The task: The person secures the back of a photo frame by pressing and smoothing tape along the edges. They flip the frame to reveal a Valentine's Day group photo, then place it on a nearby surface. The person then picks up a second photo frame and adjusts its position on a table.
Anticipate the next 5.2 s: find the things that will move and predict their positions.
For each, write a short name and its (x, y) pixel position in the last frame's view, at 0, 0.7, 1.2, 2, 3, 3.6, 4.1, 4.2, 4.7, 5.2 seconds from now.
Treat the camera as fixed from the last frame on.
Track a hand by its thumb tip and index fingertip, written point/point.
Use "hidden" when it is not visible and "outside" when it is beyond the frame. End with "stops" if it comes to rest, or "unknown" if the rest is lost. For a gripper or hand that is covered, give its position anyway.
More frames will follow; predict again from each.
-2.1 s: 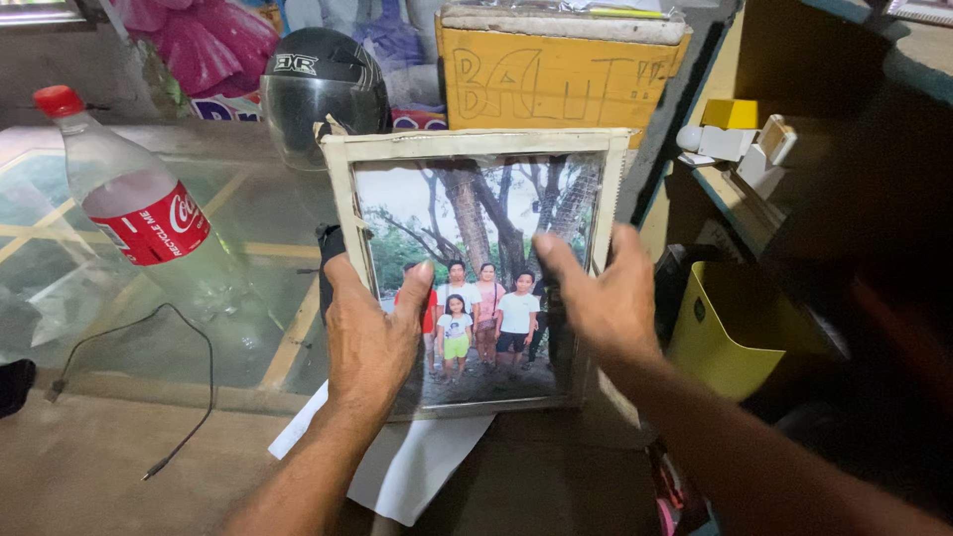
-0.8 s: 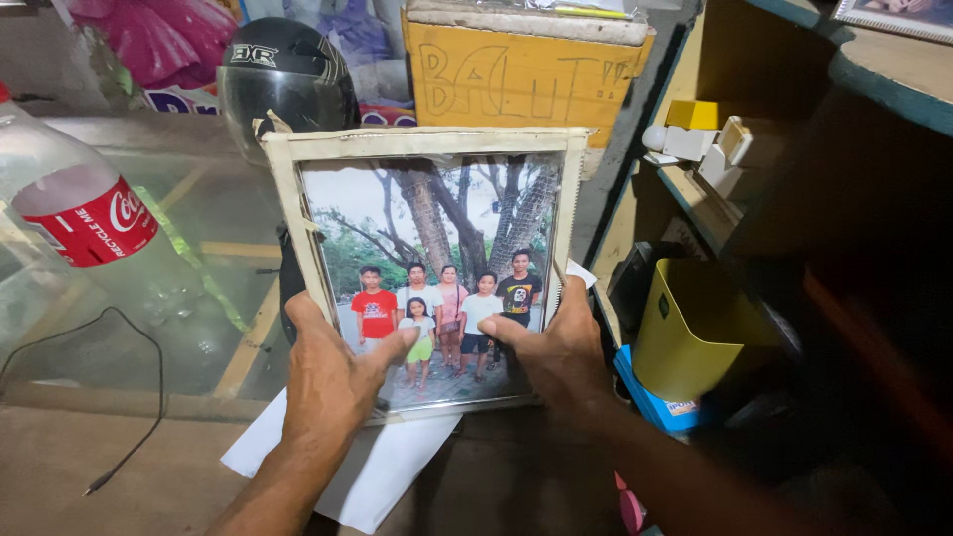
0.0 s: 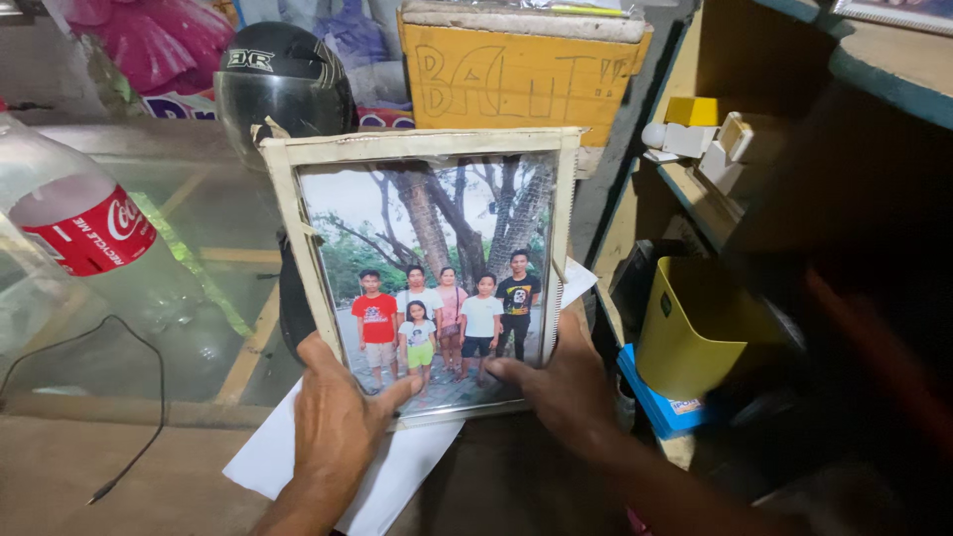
taped photo frame with family picture: (429, 283) (433, 281) (437, 273) (444, 265) (440, 267) (430, 266) (434, 265) (435, 268) (434, 266) (442, 270)
left hand: (416, 377)/(333, 350) (410, 390)/(341, 367) (407, 397)/(342, 338) (440, 404)/(327, 327) (432, 402)/(351, 330) (419, 401)/(350, 345) (416, 400)/(351, 349) (425, 398)/(349, 349) (398, 372)/(340, 323) (358, 83)/(281, 68)
right hand: (492, 364)/(526, 328) (491, 381)/(544, 344) (515, 383)/(546, 340) (490, 388)/(556, 320) (496, 392)/(547, 327) (498, 383)/(548, 341) (506, 390)/(543, 347) (503, 388)/(546, 344) (515, 388)/(548, 341) (516, 396)/(552, 350)

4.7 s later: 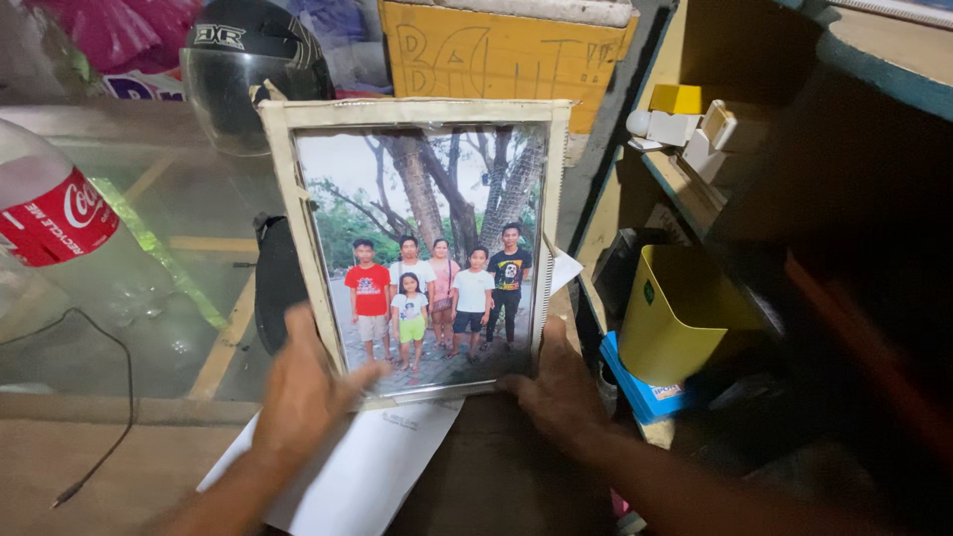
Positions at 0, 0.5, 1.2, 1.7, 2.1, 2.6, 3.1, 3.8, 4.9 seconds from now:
left hand: (387, 367)/(326, 318) (344, 66)/(262, 49) (362, 80)/(334, 106) (367, 79)/(334, 103) (229, 63)/(246, 73) (278, 79)/(233, 76) (267, 77)/(292, 119) (268, 95)/(302, 127) (266, 180)/(330, 214)
right hand: (506, 381)/(538, 334) (507, 390)/(542, 342) (478, 209)/(577, 124) (500, 152)/(578, 102) (588, 54)/(554, 78) (567, 91)/(545, 105) (559, 82)/(538, 112) (562, 82)/(531, 103) (588, 222)/(538, 220)

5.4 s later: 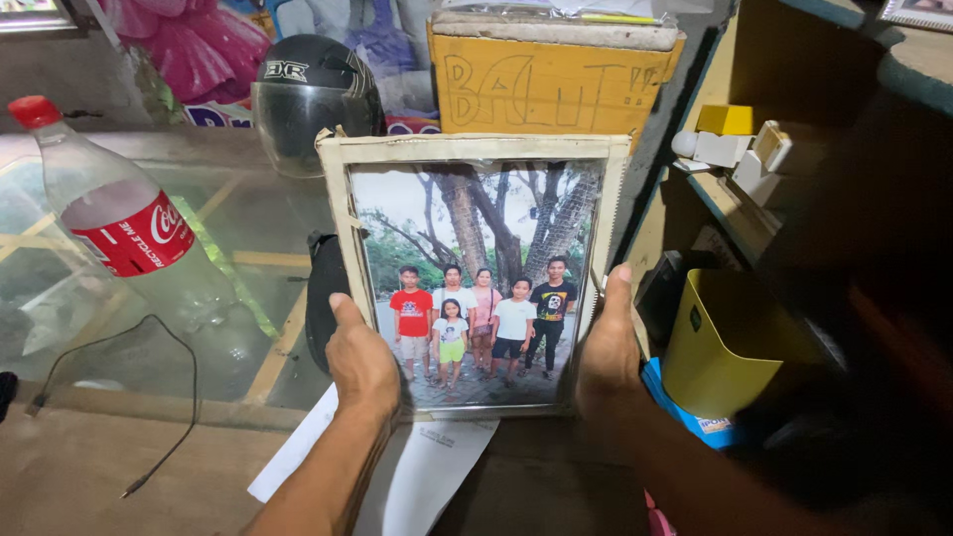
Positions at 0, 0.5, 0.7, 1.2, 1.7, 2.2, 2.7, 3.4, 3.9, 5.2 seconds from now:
taped photo frame with family picture: (476, 283) (478, 287) (476, 287) (474, 286) (474, 289) (471, 288) (466, 290) (469, 293) (468, 295) (473, 303)
left hand: (333, 294)/(381, 315) (341, 293)/(376, 304) (349, 294)/(388, 301) (346, 333)/(393, 354) (346, 333)/(393, 358) (350, 331)/(396, 351) (332, 298)/(388, 325) (377, 128)/(362, 152) (373, 136)/(353, 142) (377, 123)/(324, 159)
right hand: (628, 271)/(584, 275) (610, 304)/(574, 299) (609, 311)/(572, 302) (605, 321)/(578, 317) (608, 319)/(580, 315) (611, 139)/(630, 169) (611, 127)/(573, 144) (602, 128)/(571, 147) (596, 126)/(565, 139) (594, 116)/(561, 140)

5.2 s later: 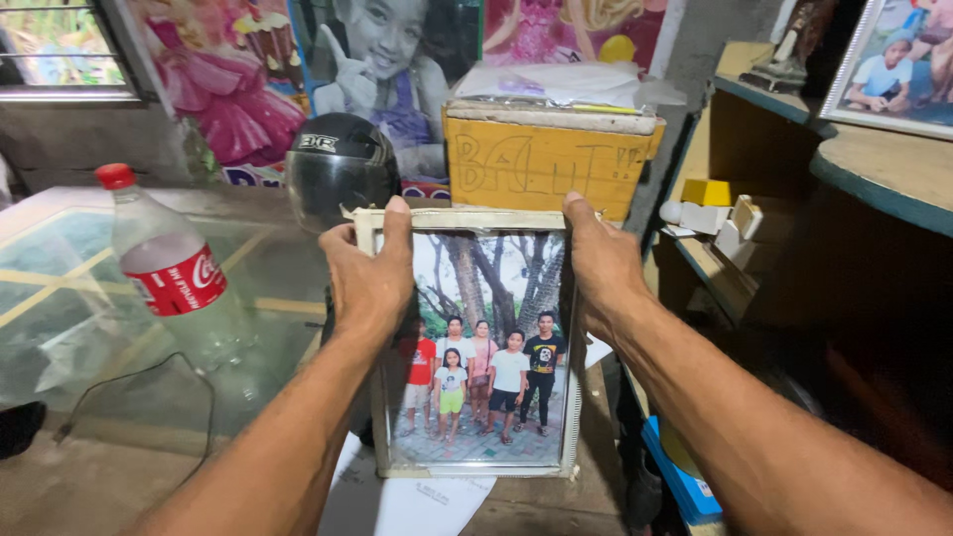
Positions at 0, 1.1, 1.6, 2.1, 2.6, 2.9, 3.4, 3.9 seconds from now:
left hand: (401, 200)/(355, 225) (390, 211)/(367, 220) (399, 206)/(383, 211) (521, 218)/(485, 215) (531, 209)/(502, 234) (527, 210)/(500, 238) (533, 209)/(509, 237) (511, 223)/(483, 210)
right hand: (573, 197)/(549, 213) (577, 199)/(546, 223) (575, 203)/(544, 242) (574, 206)/(538, 236) (576, 205)/(540, 237) (590, 255)/(556, 289) (591, 209)/(544, 253) (577, 211)/(545, 241)

